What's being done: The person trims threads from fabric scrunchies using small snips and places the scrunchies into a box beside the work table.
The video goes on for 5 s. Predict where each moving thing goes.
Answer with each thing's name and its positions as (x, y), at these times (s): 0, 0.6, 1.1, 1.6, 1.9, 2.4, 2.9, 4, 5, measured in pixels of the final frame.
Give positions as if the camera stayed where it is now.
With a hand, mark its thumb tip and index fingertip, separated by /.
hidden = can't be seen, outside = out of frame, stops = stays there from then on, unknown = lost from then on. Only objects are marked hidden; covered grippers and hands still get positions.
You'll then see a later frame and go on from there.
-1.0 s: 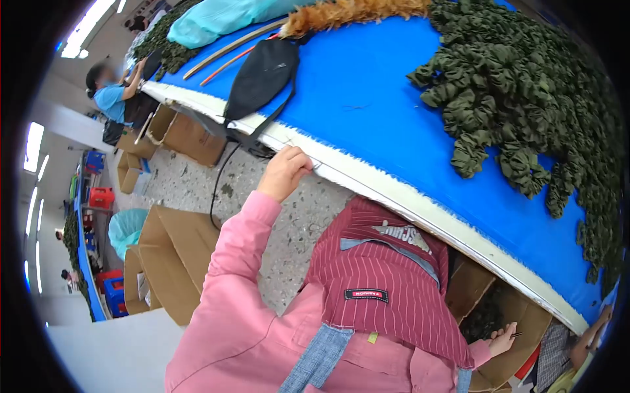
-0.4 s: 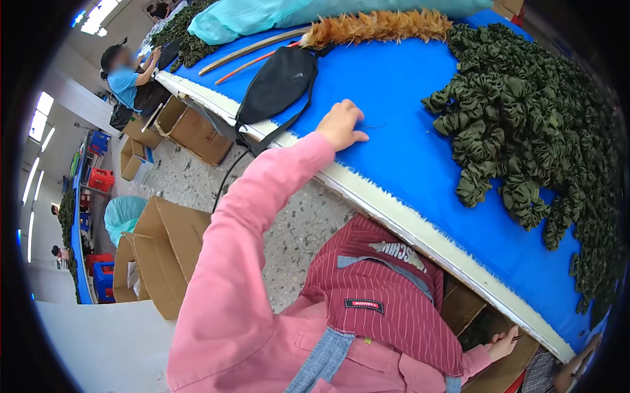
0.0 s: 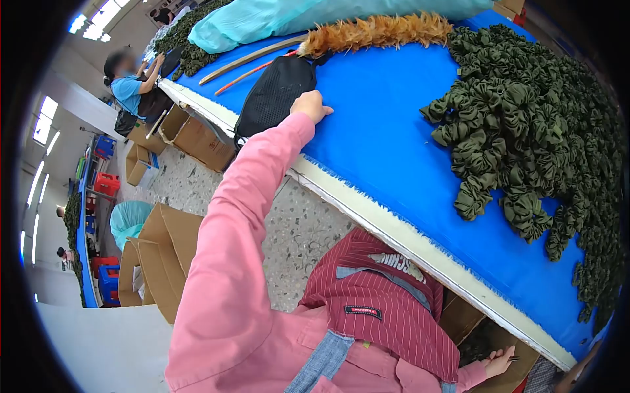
small thread snips: (513, 359) (512, 345) (522, 320) (532, 283) (537, 252) (537, 230) (547, 243) (556, 263) hidden
loose dark thread: (343, 153) (306, 172) hidden hidden hidden hidden hidden hidden hidden
dark green scrunchie: (471, 200) (471, 200) (471, 200) (471, 200) (474, 204) (454, 181) (459, 195) stops
dark green scrunchie: (519, 209) (519, 209) (519, 209) (519, 209) (519, 209) (515, 210) (504, 225) stops
left hand: (325, 109)/(319, 104) (295, 177)/(297, 173) (276, 211)/(275, 209) (421, 159)/(424, 152) (487, 187)/(494, 172) (457, 170)/(467, 166) (462, 178)/(470, 171) (529, 299)/(563, 286) (493, 307)/(537, 301)
right hand: (516, 348)/(513, 346) (514, 335)/(513, 332) (515, 342)/(513, 340) (548, 335)/(546, 332) (529, 246)/(524, 242) (534, 230)/(542, 226) (541, 230)/(552, 224) (542, 253)/(544, 248) unknown

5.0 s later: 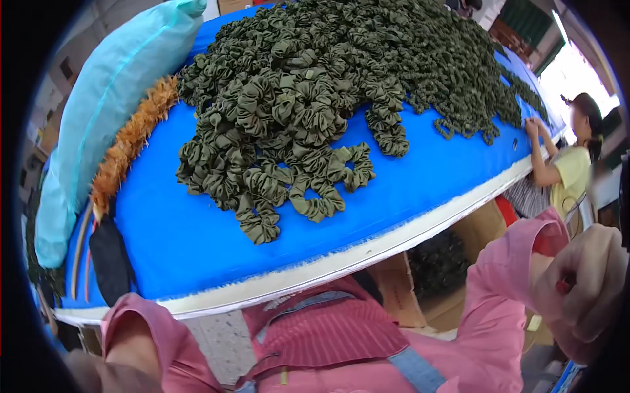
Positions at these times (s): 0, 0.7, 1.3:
left hand: (209, 383)/(199, 382) (162, 276)/(139, 230) (131, 240)/(108, 182)
right hand: (604, 249)/(605, 203) (464, 146)/(451, 116) (452, 168)/(446, 140)

